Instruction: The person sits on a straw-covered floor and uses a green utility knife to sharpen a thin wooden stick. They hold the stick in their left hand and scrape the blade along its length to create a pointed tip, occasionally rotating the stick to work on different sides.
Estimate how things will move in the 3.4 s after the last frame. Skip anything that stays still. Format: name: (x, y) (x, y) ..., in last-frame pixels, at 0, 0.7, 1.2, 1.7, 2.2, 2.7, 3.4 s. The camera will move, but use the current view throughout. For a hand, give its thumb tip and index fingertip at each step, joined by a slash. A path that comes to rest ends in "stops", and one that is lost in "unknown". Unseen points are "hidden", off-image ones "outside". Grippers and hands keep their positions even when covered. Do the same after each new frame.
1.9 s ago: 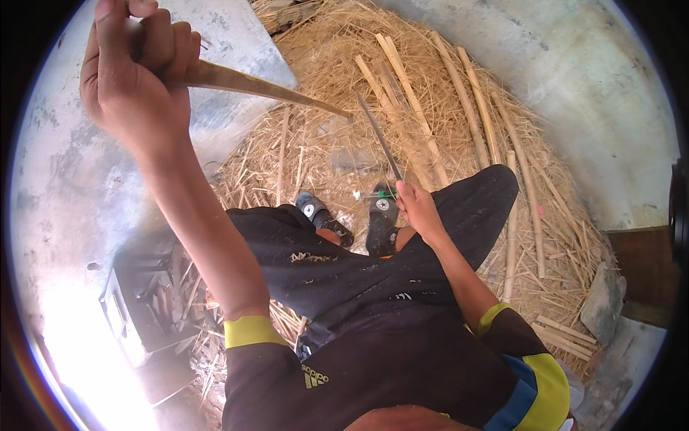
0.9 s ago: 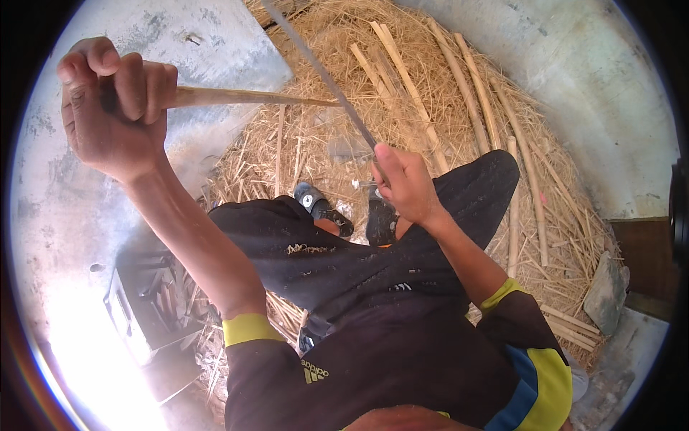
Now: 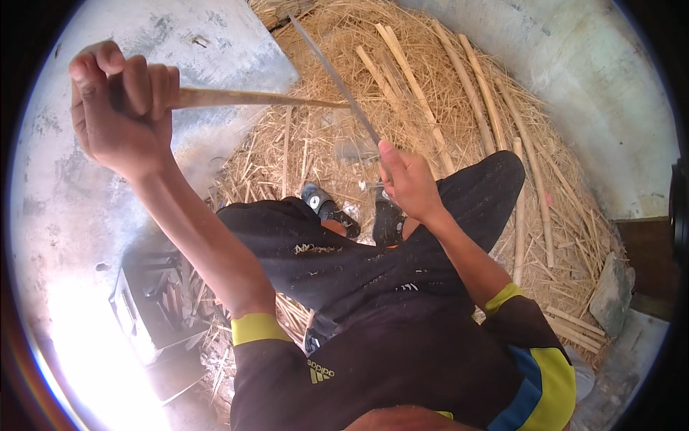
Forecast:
long thin bamboo stick: (253, 98) (231, 94) (268, 83) (257, 101) (238, 106) (247, 103) (248, 104)
large dark steel machete: (351, 102) (378, 98) (350, 129) (327, 124) (318, 121) (357, 120) (406, 143)
right hand: (384, 148)/(391, 185) (404, 136)/(408, 185) (378, 156)/(389, 193) (358, 148)/(379, 182) (353, 155)/(379, 191) (390, 155)/(396, 192) (414, 157)/(425, 158)

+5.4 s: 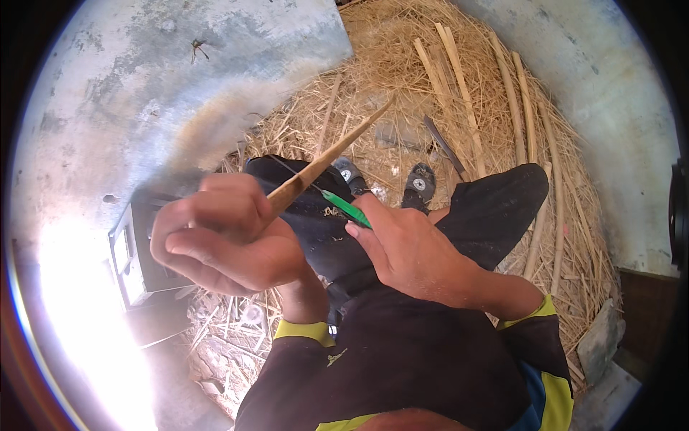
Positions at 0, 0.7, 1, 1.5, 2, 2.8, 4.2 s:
long thin bamboo stick: (323, 162) (304, 185) (310, 191) (333, 186) (322, 195) (333, 188) (371, 180)
green utility knife: (344, 207) (327, 239) (356, 204) (387, 200) (333, 247) (339, 220) (362, 211)
left hand: (160, 237)/(175, 201) (193, 213)/(170, 213) (200, 223)/(184, 222) (204, 241)/(253, 218) (201, 315)/(240, 231) (181, 292)/(249, 226) (229, 244)/(271, 227)
right hand: (355, 230)/(363, 212) (338, 266)/(360, 250) (363, 223)/(381, 213) (387, 211)/(384, 212) (338, 271)/(356, 256) (341, 243)/(359, 236) (356, 232)/(375, 223)

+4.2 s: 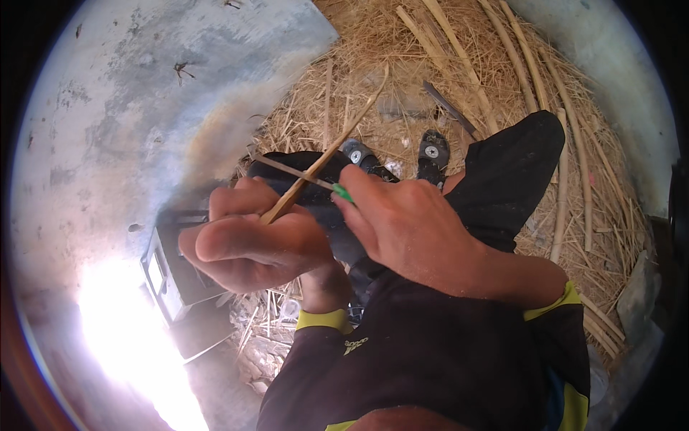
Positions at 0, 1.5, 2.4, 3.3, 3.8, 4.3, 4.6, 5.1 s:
long thin bamboo stick: (323, 161) (312, 145) (309, 157) (317, 140) (323, 139) (316, 139) (315, 141) (298, 133)
green utility knife: (342, 192) (371, 141) (354, 153) (354, 171) (352, 166) (374, 124) (372, 129) (369, 136)
left hand: (184, 248)/(240, 225) (161, 240)/(222, 237) (176, 227)/(230, 240) (197, 183)/(221, 231) (203, 181)/(223, 229) (194, 176)/(219, 232) (194, 182)/(218, 235) (174, 180)/(201, 225)
right hand: (345, 214)/(363, 202) (365, 160)/(379, 151) (357, 168)/(371, 159) (359, 174)/(371, 166) (367, 164)/(381, 155) (378, 135)/(391, 132) (372, 136)/(383, 133) (367, 142)/(371, 140)

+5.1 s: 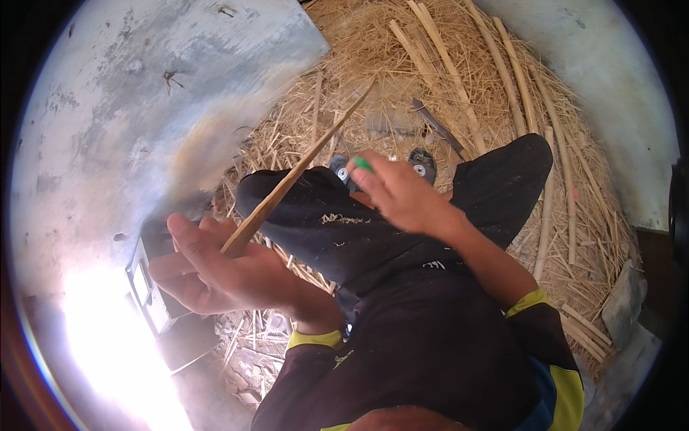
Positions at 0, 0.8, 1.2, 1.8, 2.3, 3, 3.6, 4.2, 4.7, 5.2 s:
long thin bamboo stick: (296, 171) (294, 170) (299, 172) (318, 181) (314, 185) (318, 171) (310, 169) (313, 176) (316, 179) (320, 193)
green utility knife: (362, 164) (339, 171) (365, 143) (348, 198) (355, 180) (342, 174) (355, 153) (334, 156) (368, 152) (369, 152)
left hand: (169, 219)/(199, 266) (166, 240)/(166, 242) (170, 249)/(173, 241) (248, 266)/(257, 273) (266, 277)/(282, 284) (206, 251)/(220, 248) (190, 258)/(201, 246) (211, 256)/(232, 250) (228, 255)/(258, 269) (247, 256)/(265, 269)
right hand: (360, 171)/(363, 167) (339, 174)/(351, 166) (359, 155)/(370, 149) (354, 197)/(368, 201) (353, 191)/(374, 193) (346, 180)/(362, 184) (355, 156)/(369, 162) (346, 158)/(362, 166) (364, 156)/(381, 157) (367, 163)/(382, 160)

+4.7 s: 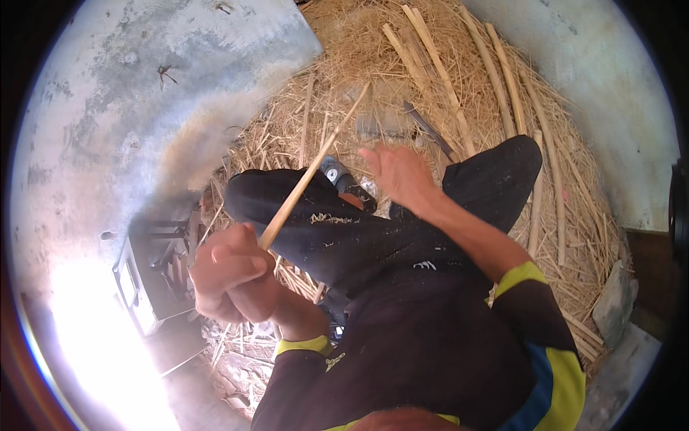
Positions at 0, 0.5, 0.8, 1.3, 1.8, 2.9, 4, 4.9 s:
long thin bamboo stick: (313, 168) (317, 182) (308, 183) (281, 171) (281, 177) (290, 164) stops
green utility knife: (361, 150) (361, 151) (354, 148) (372, 156) (305, 184) (310, 170) (308, 183) (357, 144)
left hand: (221, 244)/(252, 259) (240, 246)/(259, 259) (219, 238)/(253, 247) (174, 236)/(182, 233) (180, 239)/(186, 234) (177, 241)/(182, 233) (181, 254)/(196, 250) (181, 259)/(211, 259)
right hand: (357, 153)/(374, 156) (359, 161)/(374, 159) (352, 154)/(367, 157) (372, 164)/(377, 162) (314, 187)/(328, 190) (321, 166)/(332, 169) (316, 183)/(334, 187) (356, 150)/(366, 162)

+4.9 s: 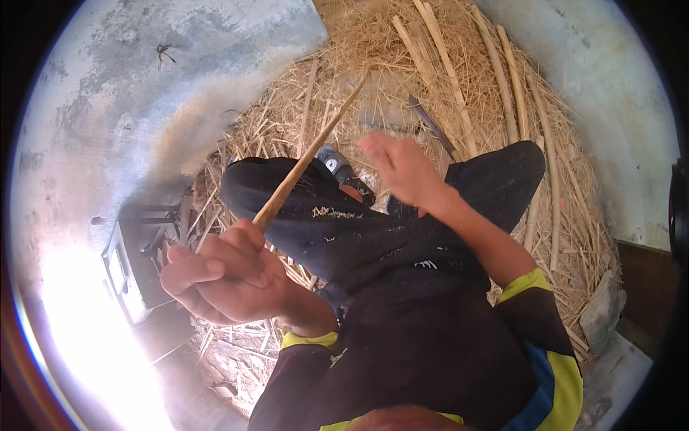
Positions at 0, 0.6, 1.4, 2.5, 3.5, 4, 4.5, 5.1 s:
long thin bamboo stick: (308, 155) (287, 171) (288, 169) (295, 162) (320, 144) (325, 108) (319, 129) (295, 149)
green utility knife: (366, 138) (336, 157) (334, 153) (345, 152) (401, 211) (348, 156) (350, 154) (335, 167)
left hand: (176, 263)/(211, 265) (177, 251)/(208, 262) (175, 270)/(216, 272) (167, 266)/(207, 272) (171, 219)/(219, 234) (185, 199)/(223, 228) (189, 237)/(224, 255) (166, 254)/(213, 262)
right hand: (366, 144)/(374, 156) (328, 177)/(352, 181) (331, 164)/(352, 169) (337, 154)/(359, 161) (384, 174)/(392, 186) (346, 165)/(352, 162) (360, 152)/(360, 164) (335, 180)/(346, 185)

